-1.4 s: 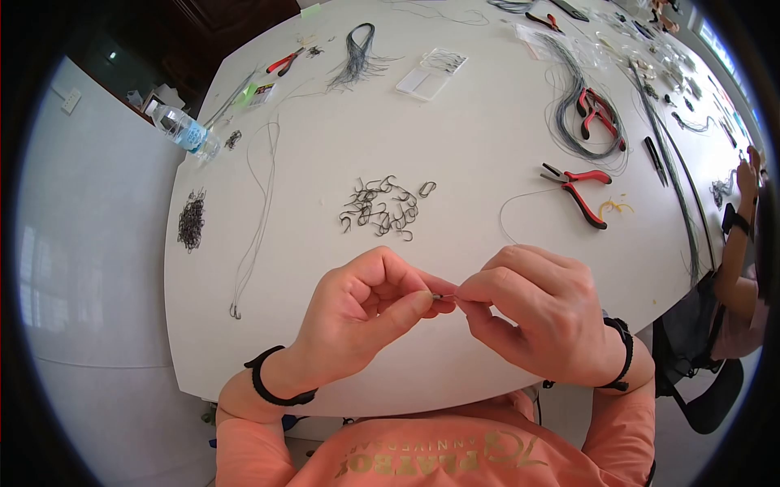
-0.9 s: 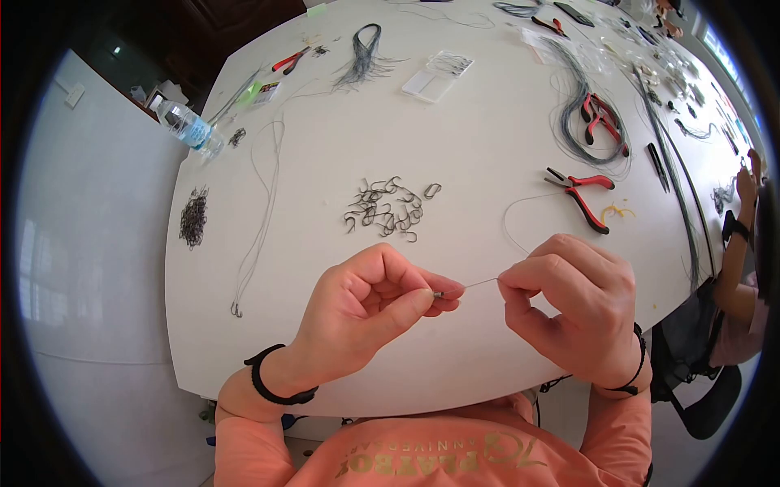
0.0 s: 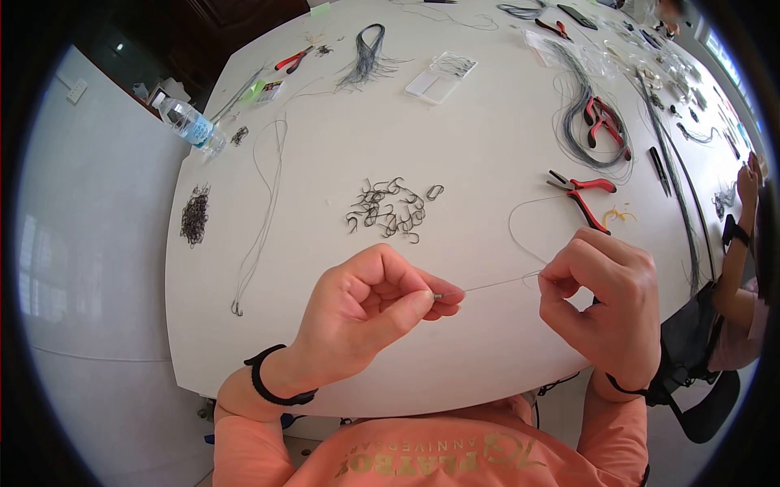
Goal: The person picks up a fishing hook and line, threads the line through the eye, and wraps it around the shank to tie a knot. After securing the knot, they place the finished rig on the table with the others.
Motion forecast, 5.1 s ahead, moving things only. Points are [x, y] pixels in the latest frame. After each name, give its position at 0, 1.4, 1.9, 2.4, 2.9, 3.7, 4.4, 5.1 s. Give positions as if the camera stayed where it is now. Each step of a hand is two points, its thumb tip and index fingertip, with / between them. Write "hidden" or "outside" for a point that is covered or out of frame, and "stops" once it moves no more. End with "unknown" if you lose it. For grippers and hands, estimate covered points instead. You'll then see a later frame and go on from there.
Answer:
dark metal fishing hook: [436, 297] [451, 299] [457, 304] [453, 313] [452, 314] [453, 298] [451, 291] [440, 318]
thin gray fishing line: [512, 222] [517, 224] [518, 223] [516, 222] [511, 225] [477, 234] [498, 220] [495, 226]
left hand: [422, 291]/[418, 295] [437, 305]/[434, 295] [439, 305]/[438, 299] [431, 309]/[436, 312] [429, 313]/[431, 313] [436, 304]/[432, 300] [426, 297]/[431, 288] [427, 319]/[419, 317]
right hand: [552, 282]/[567, 284] [478, 326]/[479, 294] [483, 312]/[494, 305] [477, 313]/[482, 313] [478, 317]/[478, 312] [477, 296]/[473, 293] [470, 295]/[470, 288] [479, 327]/[468, 313]

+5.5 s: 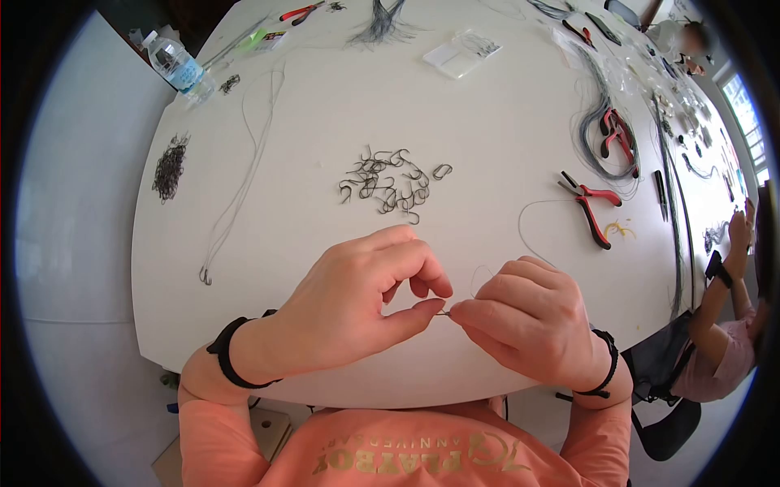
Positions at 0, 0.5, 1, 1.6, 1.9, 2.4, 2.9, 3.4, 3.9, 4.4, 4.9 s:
dark metal fishing hook: [442, 313] [454, 285] [451, 287] [456, 291] [461, 297] [481, 299] [247, 291] [205, 274] [214, 284] stops
thin gray fishing line: [519, 224] [521, 221] [522, 221] [521, 222] [520, 225] [506, 239] [394, 288] [305, 177] [261, 168] stops
left hand: [430, 312]/[432, 301] [433, 297]/[436, 291] [441, 293]/[432, 295] [435, 295]/[440, 287] [437, 296]/[441, 290] [442, 303]/[425, 304] [234, 296]/[229, 289] [201, 283]/[193, 282] [194, 308]/[191, 302] outside outside
right hand: [479, 325]/[476, 316] [477, 296]/[490, 288] [475, 297]/[489, 293] [477, 296]/[487, 291] [473, 304]/[483, 301] [488, 300]/[492, 298] [593, 284]/[592, 281] outside [365, 139]/[338, 111] outside outside

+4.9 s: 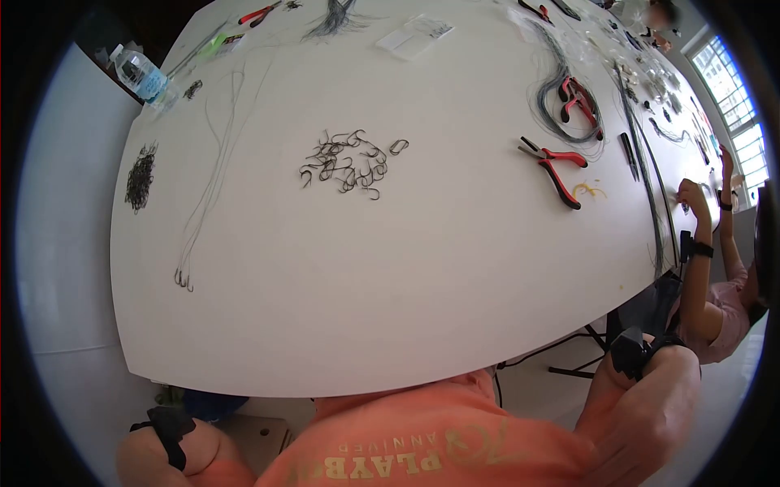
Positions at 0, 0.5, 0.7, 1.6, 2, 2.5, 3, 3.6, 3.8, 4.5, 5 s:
thin gray fishing line: hidden hidden hidden [472, 137] [419, 305] [468, 364] [436, 378] [430, 368] [435, 351] [432, 361] [426, 325]
right hand: [620, 484]/outside [577, 138]/[581, 137] [550, 121]/[557, 119] [463, 250]/[469, 239] [459, 351]/[461, 338] [461, 283]/[446, 219] [445, 328]/[444, 301] [442, 274]/[451, 267] [450, 247]/[459, 238] [443, 254]/[449, 246] [435, 270]/[433, 254]

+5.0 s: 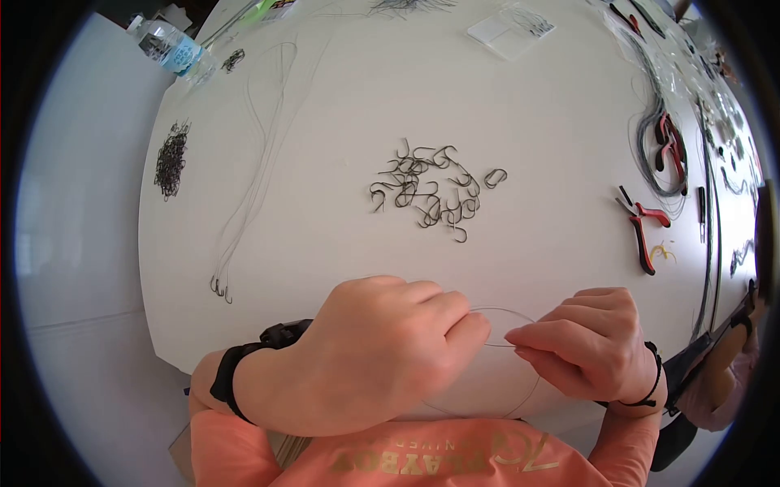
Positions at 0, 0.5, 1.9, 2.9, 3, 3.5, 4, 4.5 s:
thin gray fishing line: [500, 415] [523, 394] [519, 454] [498, 461] [499, 470] [527, 445] [493, 450] [474, 462]
dark metal fishing hook: [461, 234] [461, 234] [461, 234] [461, 234] [461, 234] [461, 234] [444, 247] [451, 274]
left hand: [445, 341]/[448, 339] [464, 351]/[465, 349] [504, 376]/[523, 368] [497, 379]/[508, 369] [495, 387]/[509, 380] [396, 424]/[398, 423] [396, 386]/[398, 381] [393, 321]/[397, 317]
right hand: [518, 351]/[523, 340] [513, 366]/[523, 343] [539, 379]/[552, 324] [531, 371]/[561, 374] [533, 382]/[563, 381] [539, 260]/[544, 247] [472, 229]/[480, 231] [503, 232]/[512, 233]

